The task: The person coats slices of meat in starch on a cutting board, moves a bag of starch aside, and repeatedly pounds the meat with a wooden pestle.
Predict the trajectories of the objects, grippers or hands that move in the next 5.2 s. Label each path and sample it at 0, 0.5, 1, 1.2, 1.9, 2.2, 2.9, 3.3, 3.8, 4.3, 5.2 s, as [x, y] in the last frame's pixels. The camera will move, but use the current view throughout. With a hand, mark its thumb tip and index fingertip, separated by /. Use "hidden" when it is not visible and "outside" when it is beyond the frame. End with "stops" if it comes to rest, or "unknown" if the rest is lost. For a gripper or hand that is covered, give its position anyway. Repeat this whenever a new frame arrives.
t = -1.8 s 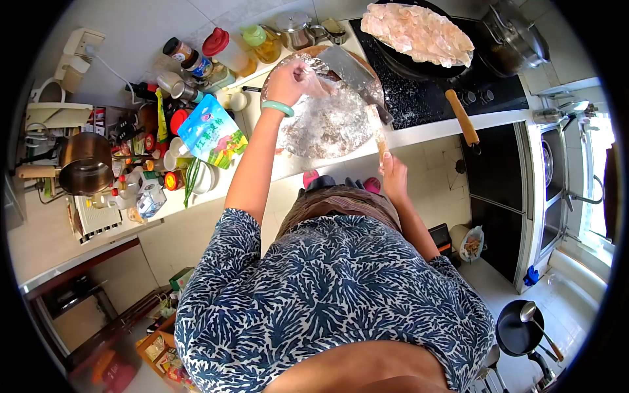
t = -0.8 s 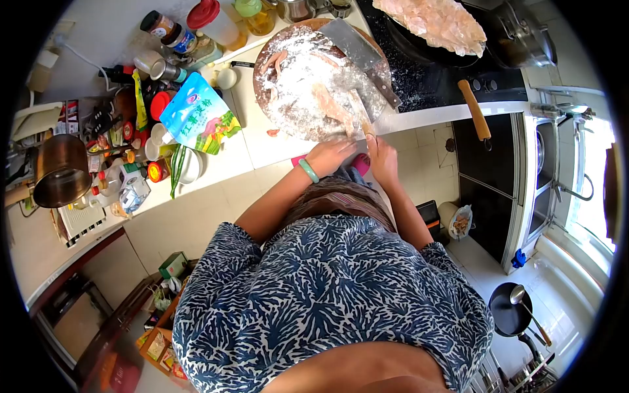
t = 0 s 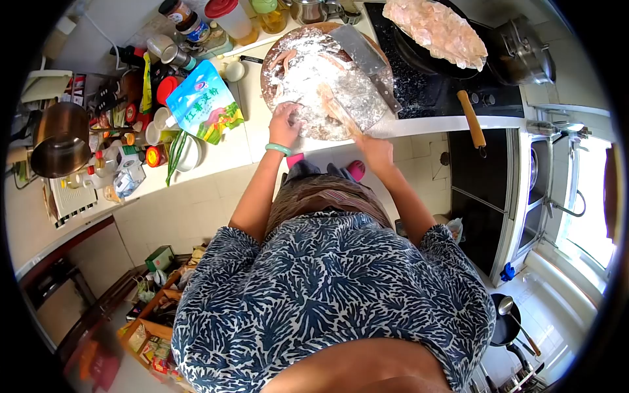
wooden pestle: [344, 117] [345, 117] [352, 119] [364, 114] [390, 119] [390, 117] [343, 114] [360, 106] [362, 103] [340, 118] [333, 119]
long flat slice of pink meat: [329, 102] [329, 102] [329, 102] [329, 102] [343, 103] [346, 88] [338, 99] [334, 103] [333, 102] [327, 106] [338, 99]
left hand: [302, 119]/[300, 105] [303, 119]/[299, 105] [302, 119]/[299, 103] [313, 94]/[307, 81] [345, 90]/[340, 84] [325, 89]/[319, 82] [312, 114]/[308, 112] [313, 112]/[309, 110] [314, 112]/[309, 113] [304, 116]/[298, 115] [286, 103]/[294, 110]
right hand: [356, 137]/[367, 139] [353, 139]/[367, 142] [363, 135]/[373, 142] [373, 132]/[375, 144] [388, 138]/[377, 141] [390, 135]/[380, 146] [350, 135]/[361, 139] [362, 126]/[370, 131] [365, 121]/[374, 127] [342, 143]/[354, 146] [340, 143]/[352, 148]

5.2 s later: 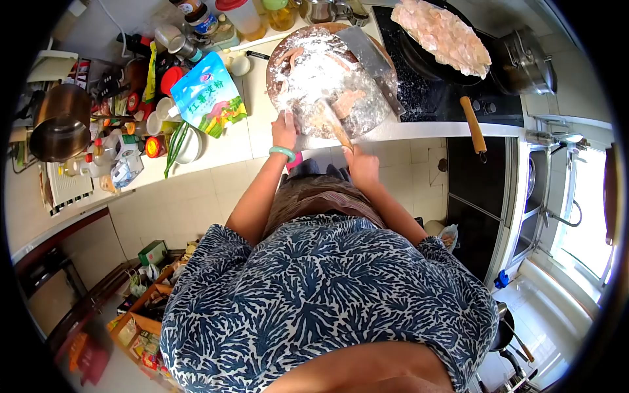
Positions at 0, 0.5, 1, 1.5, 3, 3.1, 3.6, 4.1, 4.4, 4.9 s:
wooden pestle: [335, 125] [357, 114] [380, 112] [368, 124] [284, 101] stops
blue and green starch bag: [208, 95] [208, 95] [208, 95] [208, 95] [270, 113] [288, 112] [336, 98] [335, 136] [325, 149] [330, 126]
small white screw cap: [174, 112] [174, 112] [174, 112] [174, 112] hidden hidden [258, 91] [276, 131] [264, 138] [232, 137]
long flat slice of pink meat: [340, 106] [333, 111] [329, 92] [308, 29] [255, 70] stops
left hand: [288, 108]/[296, 116] [316, 115]/[307, 112] [322, 78]/[322, 82] [295, 19]/[297, 21] [228, 118]/[222, 113] [241, 113]/[239, 107] [260, 79]/[275, 74] [286, 131]/[283, 116] [265, 128]/[270, 138] [223, 133]/[217, 126]
right hand: [340, 150]/[351, 156] [365, 136]/[373, 142] [391, 130]/[384, 141] [380, 141]/[374, 154] [276, 117]/[279, 89] [294, 105]/[295, 93] [353, 87]/[358, 81] [351, 125]/[357, 123] [341, 138]/[347, 134] [346, 108]/[357, 114]

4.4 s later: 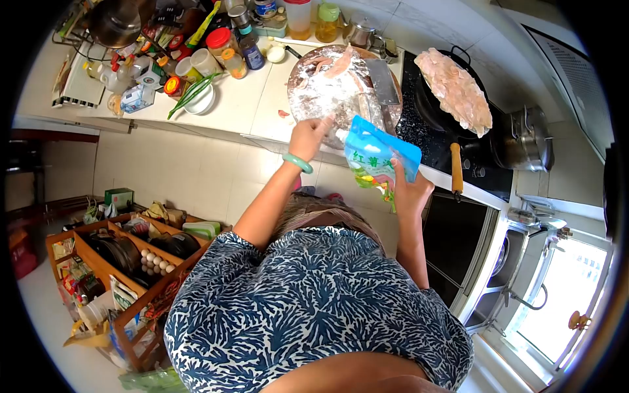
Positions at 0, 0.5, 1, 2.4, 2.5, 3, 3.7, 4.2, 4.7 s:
blue and green starch bag: [379, 161] [392, 143] [381, 122] [378, 124] [378, 125] [378, 124] [370, 128] [378, 125] [370, 117]
small white screw cap: [329, 126] [295, 110] [267, 98] stops
left hand: [330, 117]/[327, 128] [275, 101]/[272, 92] [376, 149]/[391, 136] [356, 142]/[357, 150] [350, 145]/[351, 151] [345, 150]/[347, 150] [359, 143]/[370, 133] [369, 140]/[377, 134] [355, 124]/[375, 131]
right hand: [397, 158]/[401, 157] [409, 134]/[415, 143] [393, 101]/[408, 105] [398, 145]/[393, 157] [397, 145]/[392, 157] [400, 143]/[398, 155] [395, 157]/[394, 168] [386, 146]/[392, 135] [382, 131]/[385, 128]

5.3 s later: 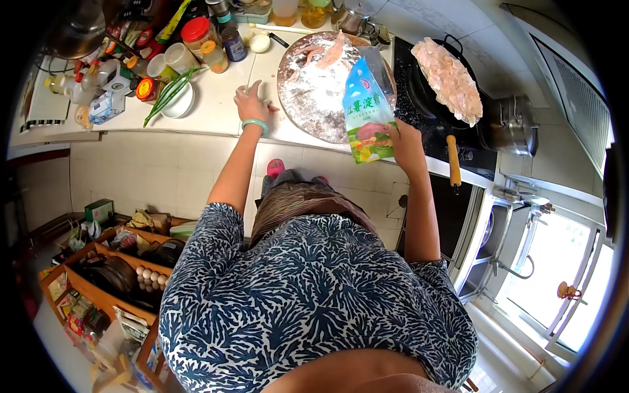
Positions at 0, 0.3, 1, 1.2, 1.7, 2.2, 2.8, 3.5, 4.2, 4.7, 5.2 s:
wooden pestle: hidden hidden hidden hidden hidden [388, 114] [388, 114] [388, 114] [388, 114] [406, 114] [407, 101]
blue and green starch bag: [369, 112] [377, 116] [367, 120] [365, 120] [353, 112] [282, 108] [256, 90] [249, 70] [250, 61] [224, 56] [224, 56]
small white screw cap: [242, 91] hidden hidden hidden [319, 77] [237, 86] [206, 79] [204, 58] [224, 68] [210, 68] [210, 68]
long flat slice of pink meat: [332, 53] [332, 53] [332, 53] [332, 53] [332, 53] [332, 53] [332, 53] [332, 53] [332, 53] [332, 53] [357, 59]
left hand: [262, 97]/[259, 81] [258, 98]/[259, 90] [334, 76]/[337, 69] [336, 74]/[339, 71] [319, 74]/[320, 66] [231, 91]/[229, 73] [201, 83]/[197, 66] [197, 64]/[187, 40] [216, 72]/[208, 62] [303, 84]/[306, 72] [345, 72]/[344, 68]
right hand: [390, 123]/[391, 126] [398, 134]/[393, 133] [381, 141]/[375, 131] [383, 140]/[376, 132] [371, 132]/[363, 125] [312, 118]/[305, 117] [291, 104]/[283, 104] [282, 85]/[274, 85] [334, 95]/[338, 87] [389, 126]/[397, 122] [383, 104]/[391, 108]

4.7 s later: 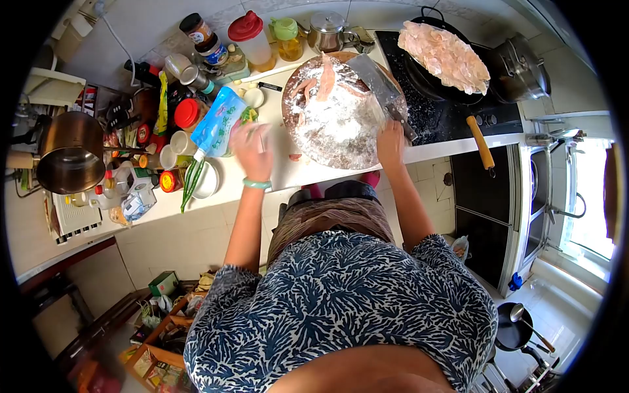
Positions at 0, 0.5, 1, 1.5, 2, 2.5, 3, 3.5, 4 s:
wooden pestle: [378, 114] [361, 107] [369, 101] [374, 96] [342, 116] [361, 103] [360, 122] [332, 114] [350, 114]
long flat slice of pink meat: [325, 80] [316, 79] [305, 80] [318, 115] [316, 138] [325, 117] [323, 146] [325, 136] [336, 137]
left hand: [270, 133]/[265, 123] [311, 98]/[309, 95] [294, 68]/[296, 71] [288, 112]/[298, 112] [293, 137]/[294, 141] [305, 118]/[303, 119] [293, 150]/[302, 143] [316, 147]/[318, 142] [339, 157]/[336, 134]
right hand: [381, 127]/[387, 119] [360, 111]/[372, 110] [352, 110]/[349, 114] [350, 113]/[353, 113] [338, 133]/[350, 124] [355, 117]/[363, 112] [357, 135]/[361, 127] [342, 127]/[343, 116] [360, 127]/[360, 117]

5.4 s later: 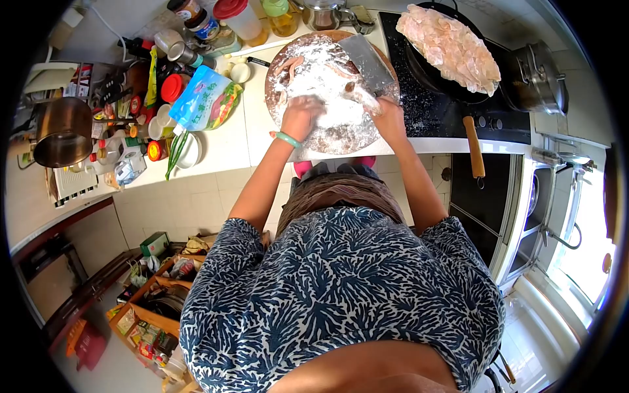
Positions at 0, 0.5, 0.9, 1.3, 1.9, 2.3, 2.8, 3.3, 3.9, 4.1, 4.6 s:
wooden pestle: [366, 98] [345, 94] [371, 109] [372, 130] [400, 138] [388, 136] [387, 139] [392, 146] [388, 146] stops
long flat slice of pink meat: [332, 111] [332, 113] [336, 114] [344, 113] [391, 103] [350, 125] stops
left hand: [311, 111]/[323, 106] [314, 113]/[314, 108] [320, 122]/[309, 114] [329, 110]/[328, 110] [378, 96]/[380, 89] [320, 134]/[320, 128] [298, 96]/[291, 91] [337, 99]/[338, 97] [328, 96]/[338, 93] [334, 102]/[343, 98] [344, 70]/[353, 66]
right hand: [373, 107]/[375, 101] [354, 108]/[357, 104] [372, 122]/[381, 127] [374, 143]/[375, 149] [402, 151]/[398, 158] [391, 147]/[390, 153] [390, 152]/[389, 160] [396, 159]/[394, 167] [391, 158]/[391, 167] stops

